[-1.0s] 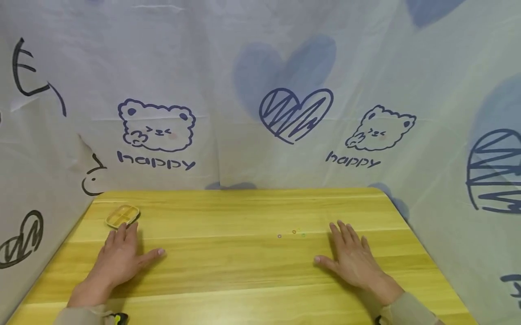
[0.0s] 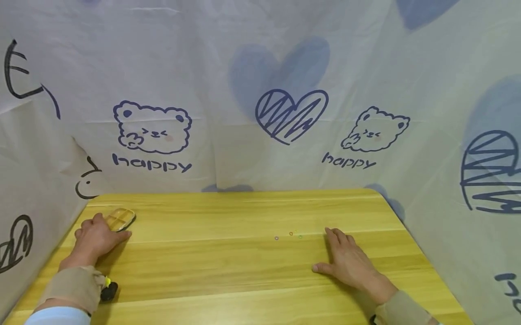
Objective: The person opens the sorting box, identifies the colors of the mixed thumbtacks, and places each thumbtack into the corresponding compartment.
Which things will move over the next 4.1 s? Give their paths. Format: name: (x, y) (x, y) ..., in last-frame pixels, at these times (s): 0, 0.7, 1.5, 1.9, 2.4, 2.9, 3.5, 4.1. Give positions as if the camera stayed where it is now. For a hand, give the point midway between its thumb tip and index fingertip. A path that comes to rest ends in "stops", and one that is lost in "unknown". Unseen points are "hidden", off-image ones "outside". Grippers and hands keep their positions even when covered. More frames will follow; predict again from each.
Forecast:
yellow sorting box with clear hinged lid: (120, 220) (120, 220) (146, 226) (176, 235) (223, 252) (250, 265) (255, 266) (254, 266)
left hand: (119, 221) (120, 220) (146, 224) (175, 231) (220, 248) (245, 261) stops
right hand: (315, 242) (315, 244) (315, 244) (308, 240) (285, 237) (257, 253) (254, 259) (254, 259)

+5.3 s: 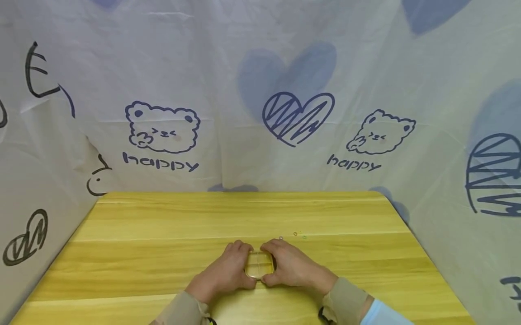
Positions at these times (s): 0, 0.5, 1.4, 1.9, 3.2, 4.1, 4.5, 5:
right hand: (259, 258) (259, 259) (258, 259) (258, 258) (256, 255) (267, 243) (267, 239) (282, 230)

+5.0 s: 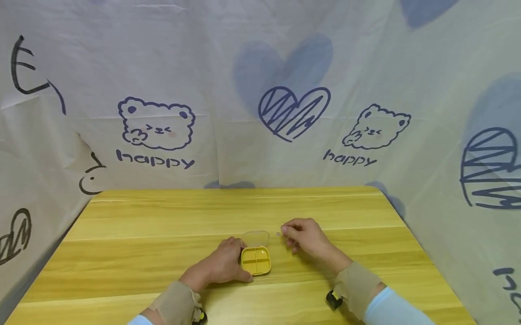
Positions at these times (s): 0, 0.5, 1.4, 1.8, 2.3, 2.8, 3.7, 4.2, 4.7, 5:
purple thumbtack: (278, 234) (278, 234) (278, 234) (279, 234) (278, 235) (283, 232) (292, 228) (294, 230) stops
right hand: (279, 226) (282, 226) (276, 229) (276, 230) (275, 229) (280, 227) (290, 225) stops

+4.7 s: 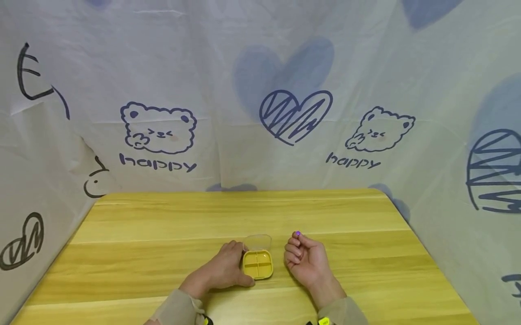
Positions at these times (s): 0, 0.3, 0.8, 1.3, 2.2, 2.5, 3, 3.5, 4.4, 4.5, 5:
purple thumbtack: (297, 234) (297, 234) (297, 235) (297, 234) (273, 237) (260, 248) (254, 258) stops
right hand: (294, 231) (294, 231) (294, 232) (293, 232) (270, 234) (260, 241) (252, 251) (250, 252) (250, 252) (250, 252) (254, 249)

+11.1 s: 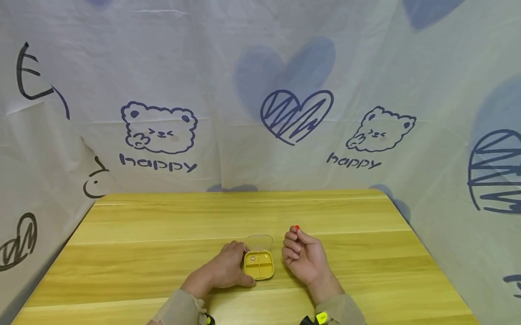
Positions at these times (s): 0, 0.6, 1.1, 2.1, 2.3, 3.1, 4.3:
red thumbtack: (297, 227) (297, 229) (295, 229) (289, 229) (283, 231) (266, 257) (265, 258)

